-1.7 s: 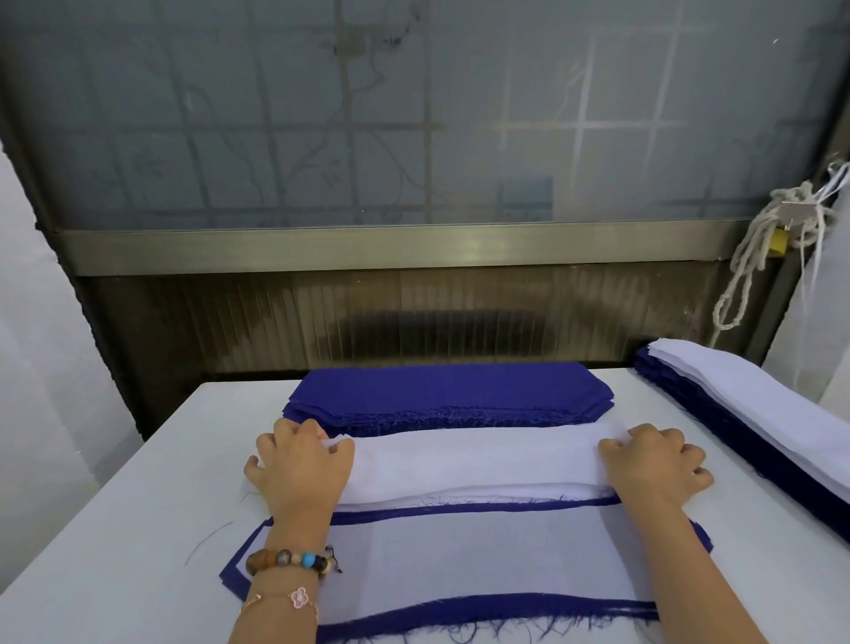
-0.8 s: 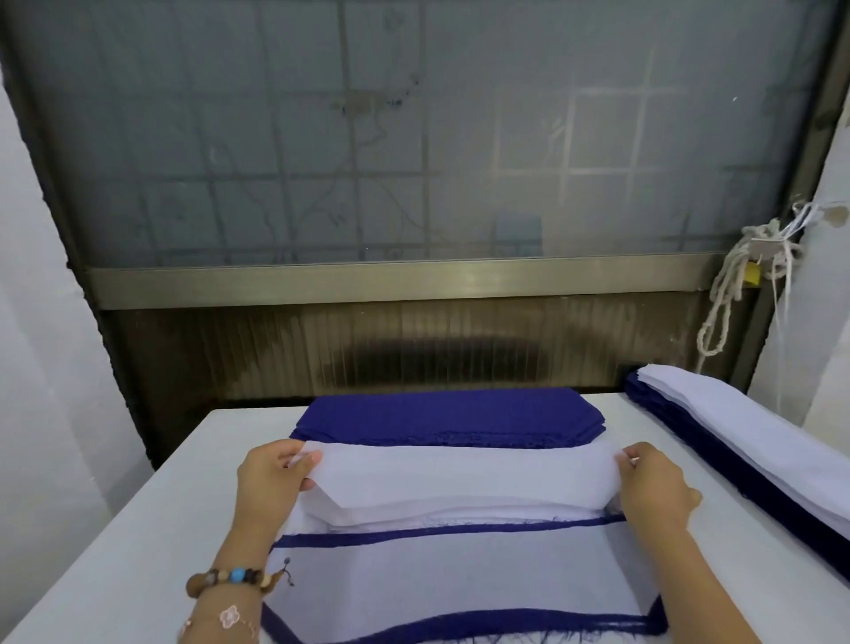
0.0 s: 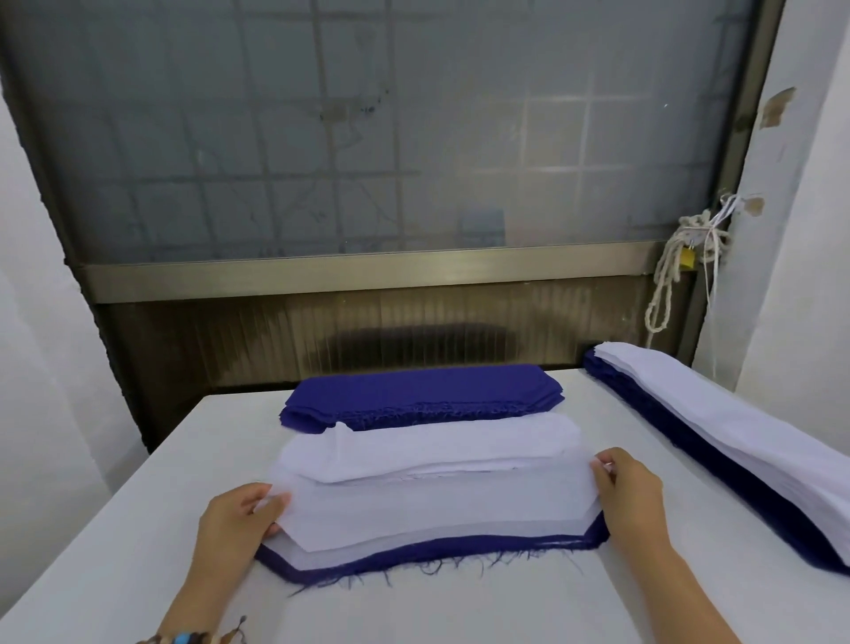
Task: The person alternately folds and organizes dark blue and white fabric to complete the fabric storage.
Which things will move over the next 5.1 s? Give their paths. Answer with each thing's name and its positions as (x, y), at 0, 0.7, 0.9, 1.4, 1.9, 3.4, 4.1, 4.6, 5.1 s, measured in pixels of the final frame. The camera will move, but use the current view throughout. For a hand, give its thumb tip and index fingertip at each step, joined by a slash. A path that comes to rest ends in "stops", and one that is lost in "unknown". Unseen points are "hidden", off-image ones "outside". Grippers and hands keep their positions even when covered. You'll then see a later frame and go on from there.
left hand: (283, 499)/(286, 502) (276, 504)/(276, 517) (276, 511)/(279, 508) (266, 514)/(272, 504) (273, 501)/(280, 489) (400, 390)/(402, 381) (408, 373)/(399, 360) (405, 374)/(400, 368) (403, 373)/(394, 376)
right hand: (603, 466)/(596, 474) (594, 466)/(602, 476) (589, 480)/(592, 475) (599, 487)/(598, 465) (596, 473)/(586, 467) (447, 389)/(439, 382) (431, 376)/(430, 361) (432, 377)/(434, 366) (433, 379)/(436, 366)

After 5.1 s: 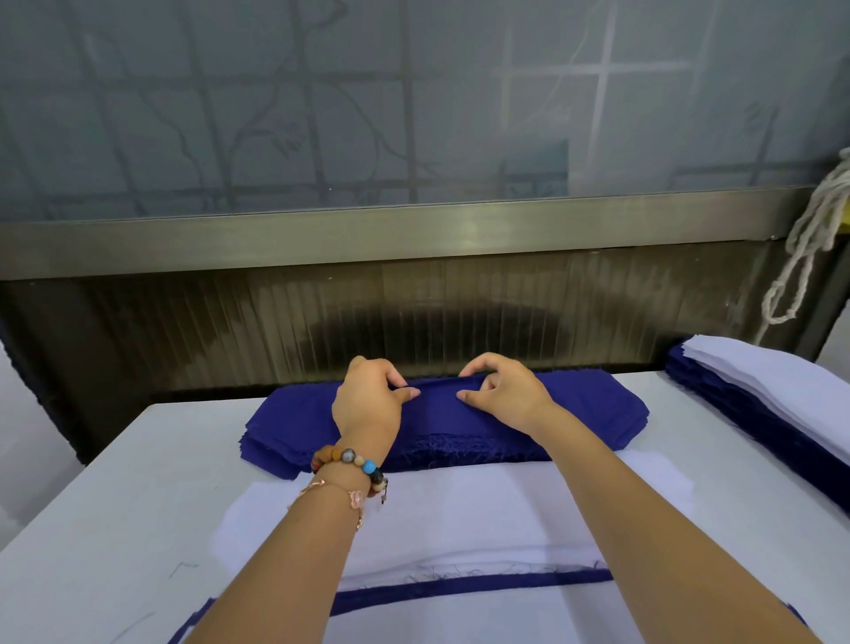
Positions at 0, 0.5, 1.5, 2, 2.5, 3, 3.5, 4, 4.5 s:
dark blue fabric piece: (445, 408) (444, 407) (439, 406) (439, 408) (441, 404) (446, 396) (446, 452) (451, 581) (452, 606)
left hand: (415, 382)/(403, 386) (414, 370)/(405, 364) (306, 399)/(300, 391) (292, 390)/(293, 391) (294, 398)/(290, 395) (273, 381)/(259, 372) (223, 426)/(217, 421) (193, 584)/(203, 573) (191, 618)/(206, 600)
right hand: (458, 391)/(462, 371) (458, 391)/(458, 367) (467, 382)/(479, 383) (468, 380)/(477, 378) (570, 383)/(596, 371) (619, 369)/(623, 386) (672, 421)/(670, 445) (726, 534)/(716, 559) (751, 542)/(727, 543)

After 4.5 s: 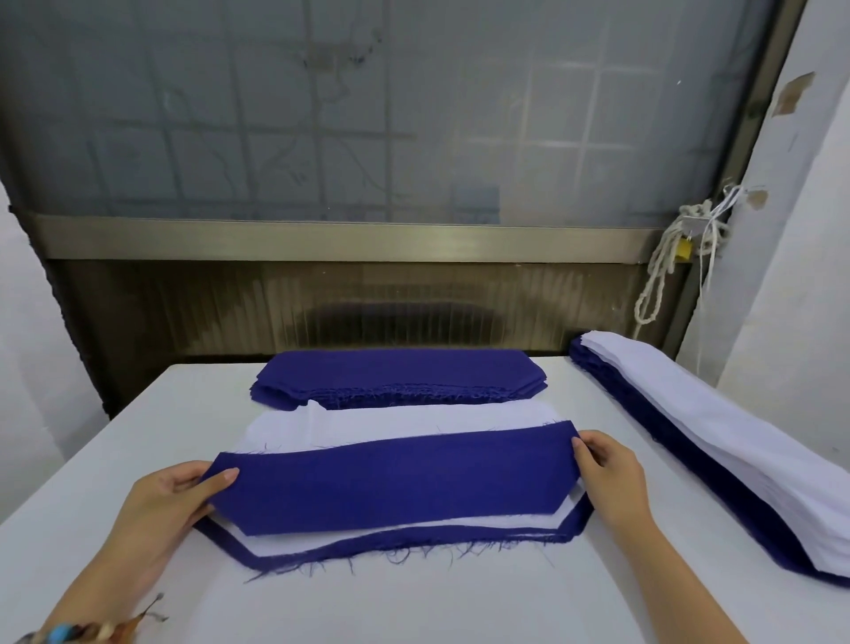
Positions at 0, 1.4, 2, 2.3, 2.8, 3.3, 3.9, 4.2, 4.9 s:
dark blue fabric piece: (398, 481) (406, 503) (406, 503) (405, 502) (416, 500) stops
left hand: (235, 472)/(242, 466) (223, 488)/(237, 487) (227, 493)/(236, 492) (228, 493)/(237, 492) (267, 507)/(263, 498) (267, 506)/(263, 503) (380, 368)/(386, 355) (388, 351)/(384, 344) (391, 356)/(385, 339)
right hand: (578, 440)/(565, 440) (573, 463)/(575, 440) (576, 465)/(568, 453) (576, 462)/(567, 454) (536, 472)/(533, 476) (525, 465)/(533, 482) (424, 372)/(412, 363) (403, 361)/(408, 351) (402, 360)/(404, 342)

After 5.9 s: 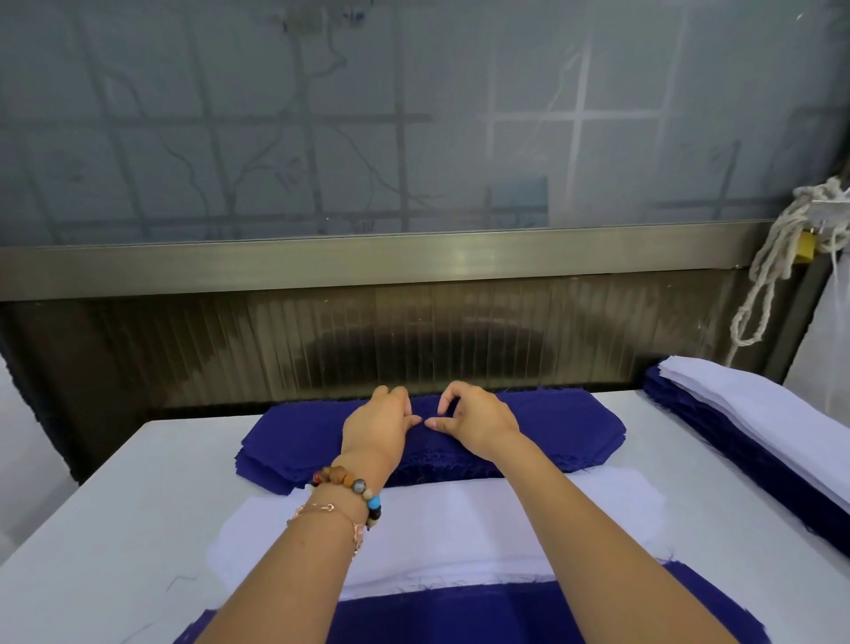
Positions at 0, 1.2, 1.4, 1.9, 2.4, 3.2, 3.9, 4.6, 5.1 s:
dark blue fabric piece: (432, 425) (434, 424) (432, 423) (432, 423) (428, 422) (455, 577) outside stops
left hand: (417, 409)/(406, 407) (381, 404)/(368, 394) (330, 402)/(319, 406) (271, 422)/(270, 428) (234, 418)/(237, 420) (178, 577)/(182, 582) (219, 596)/(210, 620) (206, 615)/(198, 632) (199, 606)/(198, 621)
right hand: (425, 418)/(437, 408) (453, 408)/(450, 394) (493, 407)/(496, 393) (590, 407)/(596, 410) (623, 390)/(619, 391) (724, 521)/(713, 507) (708, 542)/(702, 547) (697, 573)/(690, 556) (712, 575)/(684, 554)

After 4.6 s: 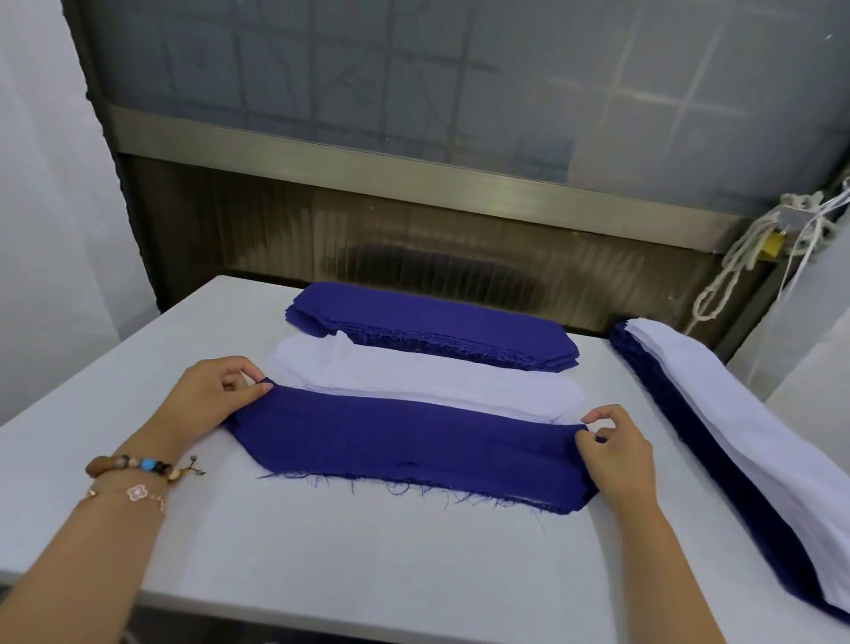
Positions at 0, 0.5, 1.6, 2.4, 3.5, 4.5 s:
left hand: (269, 384)/(264, 390) (266, 376)/(264, 385) (272, 385)/(255, 396) (272, 389)/(262, 396) (280, 362)/(292, 351) (343, 358)/(338, 349)
right hand: (586, 436)/(584, 424) (595, 438)/(581, 423) (604, 443)/(576, 427) (580, 434)/(573, 428) (563, 411)/(555, 399) (468, 382)/(479, 345)

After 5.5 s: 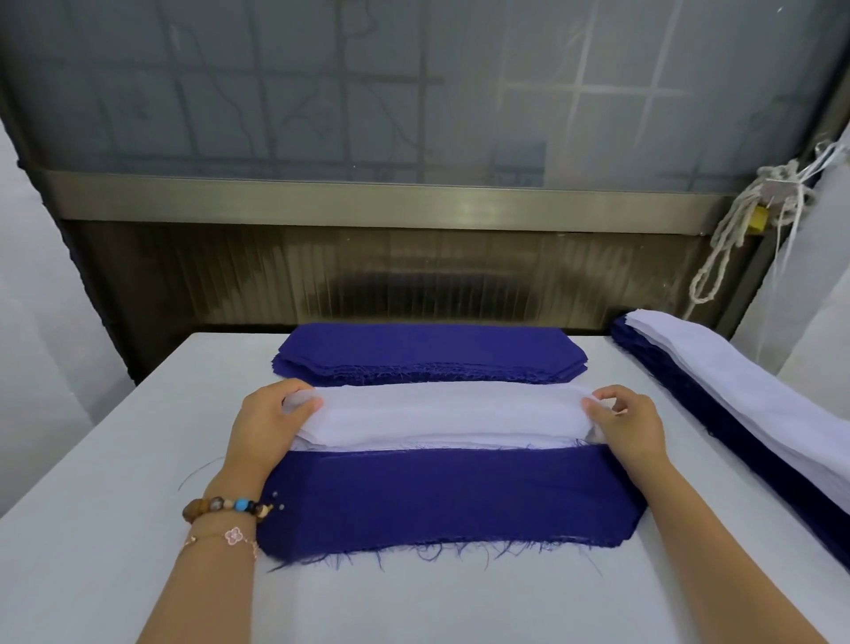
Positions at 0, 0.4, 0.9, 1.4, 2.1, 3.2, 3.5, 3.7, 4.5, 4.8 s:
white fabric piece: (448, 410) (451, 406) (441, 447) (441, 454) (439, 488) stops
left hand: (314, 396)/(317, 396) (308, 383)/(309, 381) (293, 428)/(291, 434) (298, 425)/(294, 432) (291, 459)/(285, 457) (295, 383)/(298, 375) (320, 394)/(318, 379) (320, 393)/(323, 380) (324, 398)/(334, 386) (314, 385)/(308, 381)
right hand: (585, 395)/(590, 399) (603, 376)/(603, 375) (603, 416)/(604, 426) (582, 420)/(595, 430) (580, 453)/(603, 455) (573, 403)/(568, 401) (559, 415)/(553, 411) (545, 409)/(551, 410) (539, 398)/(539, 382) (538, 399)/(540, 392)

